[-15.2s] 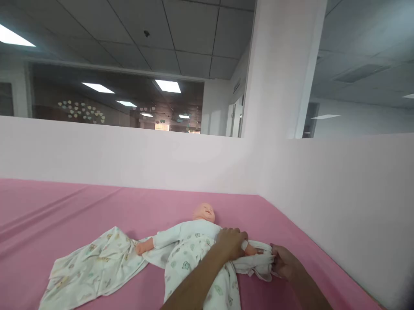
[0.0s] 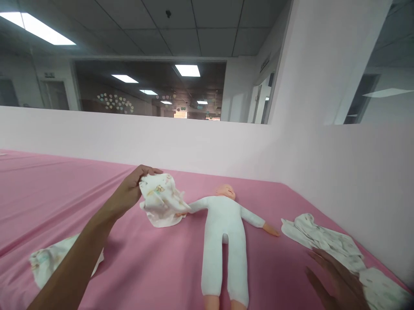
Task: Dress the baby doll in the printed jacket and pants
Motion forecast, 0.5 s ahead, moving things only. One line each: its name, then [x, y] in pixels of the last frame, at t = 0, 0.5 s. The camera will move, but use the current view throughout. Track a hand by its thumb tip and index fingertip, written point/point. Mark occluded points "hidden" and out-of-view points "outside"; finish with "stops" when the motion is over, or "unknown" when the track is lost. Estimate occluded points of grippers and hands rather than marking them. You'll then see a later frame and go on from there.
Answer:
white jacket with yellow prints: [162, 200] [168, 267]
left hand: [152, 183]/[153, 177] [166, 232]/[167, 232]
right hand: [308, 269]/[307, 253] [212, 269]/[203, 270]

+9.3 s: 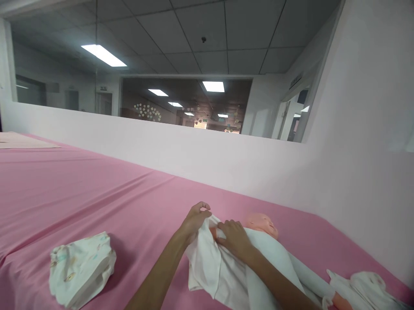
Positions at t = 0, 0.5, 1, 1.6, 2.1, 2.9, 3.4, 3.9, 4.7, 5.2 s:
baby doll with white cloth body: [272, 258] [270, 258] [267, 273] [272, 278] [267, 276] [260, 278] [261, 270] [257, 273] [255, 269] [261, 280]
white jacket with yellow prints: [215, 265] [221, 267] [230, 259] [231, 269] [227, 257] [257, 272] hidden hidden [258, 274] [265, 271]
left hand: [214, 213]/[212, 212] [234, 231]/[236, 221] [181, 237]/[189, 236] [222, 239]/[222, 227] [302, 285]/[307, 268] [291, 271]/[293, 259] [340, 296]/[334, 272] [328, 283]/[312, 275] [318, 292]/[307, 283] [297, 278]/[290, 273]
right hand: [218, 235]/[218, 230] [232, 225]/[230, 223] [247, 227]/[238, 228] outside outside [360, 298]/[355, 295] unknown

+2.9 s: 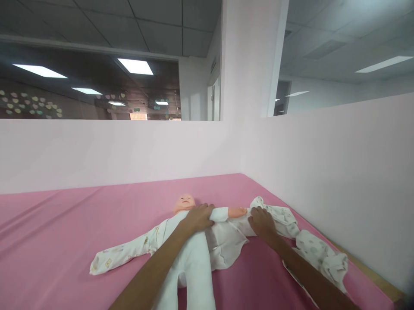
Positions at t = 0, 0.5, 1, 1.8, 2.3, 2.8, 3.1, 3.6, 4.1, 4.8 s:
white jacket with yellow prints: [194, 237] hidden hidden [191, 239] [192, 235] [189, 238] [186, 239] [185, 242] [189, 252] [189, 248]
left hand: [211, 222]/[214, 213] [235, 222]/[235, 208] [231, 217]/[226, 216] [228, 226]/[224, 223] [212, 226]/[211, 224] [159, 253]/[161, 253] [163, 244]/[163, 251] [151, 225]/[153, 235] [177, 224]/[173, 224] [173, 210]/[175, 212]

